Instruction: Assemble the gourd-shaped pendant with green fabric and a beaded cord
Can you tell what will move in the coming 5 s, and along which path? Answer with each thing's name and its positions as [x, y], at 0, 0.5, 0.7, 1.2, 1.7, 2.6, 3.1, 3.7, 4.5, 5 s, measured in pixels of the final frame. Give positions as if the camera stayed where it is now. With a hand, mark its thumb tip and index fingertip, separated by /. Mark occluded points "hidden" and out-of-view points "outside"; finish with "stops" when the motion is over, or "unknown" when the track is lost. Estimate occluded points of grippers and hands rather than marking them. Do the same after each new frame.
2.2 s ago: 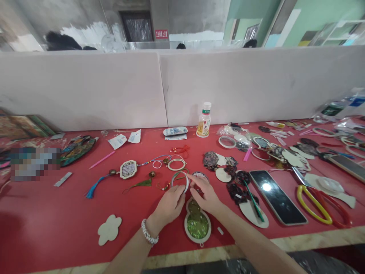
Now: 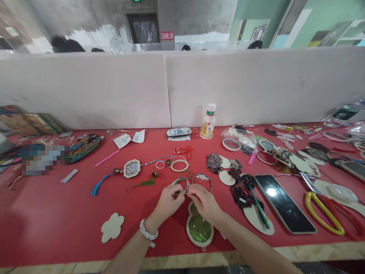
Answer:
roll of thin double-sided tape: [180, 187] [175, 186] stops
left hand: [182, 192]/[181, 199] [177, 183]/[173, 196] [178, 185]/[177, 190] [190, 192]/[190, 196] [188, 189]/[187, 197] [188, 189]/[187, 194] [189, 188]/[186, 194] [190, 191]/[187, 195] stops
right hand: [192, 195]/[188, 198] [196, 195]/[197, 197] [195, 194]/[196, 195] [193, 192]/[196, 185] [192, 194]/[191, 192] [191, 191]/[191, 192] [194, 193]/[191, 194] [194, 191]/[193, 195] [192, 196]/[194, 201] [193, 194]/[194, 201]

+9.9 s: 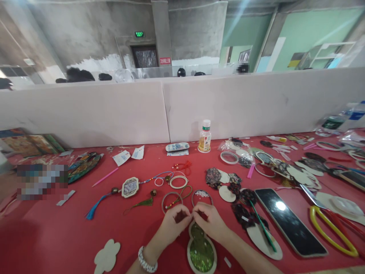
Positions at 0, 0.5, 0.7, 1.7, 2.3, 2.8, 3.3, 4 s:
left hand: [192, 216]/[190, 218] [191, 214]/[185, 212] [190, 213]/[184, 209] [192, 219]/[185, 212] [192, 217]/[186, 205] [193, 218]/[187, 203] [192, 216]/[188, 205] [189, 212]/[190, 213]

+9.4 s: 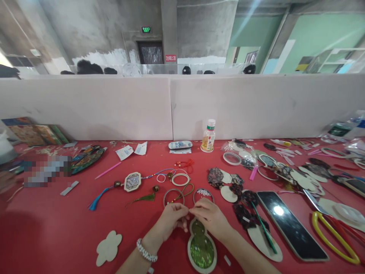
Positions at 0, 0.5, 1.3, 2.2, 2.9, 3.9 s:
right hand: [194, 212]/[189, 214] [194, 214]/[189, 215] [197, 212]/[195, 214] stops

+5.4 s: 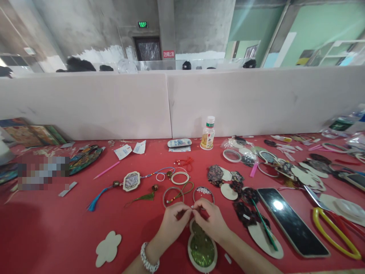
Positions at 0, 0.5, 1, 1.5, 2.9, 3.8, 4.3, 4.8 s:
left hand: [190, 210]/[194, 215] [192, 211]/[194, 214] [195, 213]/[194, 218] [195, 213]/[193, 218] [192, 210]/[194, 214] [194, 215]/[198, 220] [191, 207]/[193, 209] [190, 208]/[192, 208]
right hand: [196, 211]/[195, 211] [196, 210]/[194, 210] [196, 213]/[195, 213] [193, 212]/[195, 212] [193, 209]/[194, 210] [202, 211]/[204, 208] [209, 194]/[203, 192] [204, 195]/[202, 197]

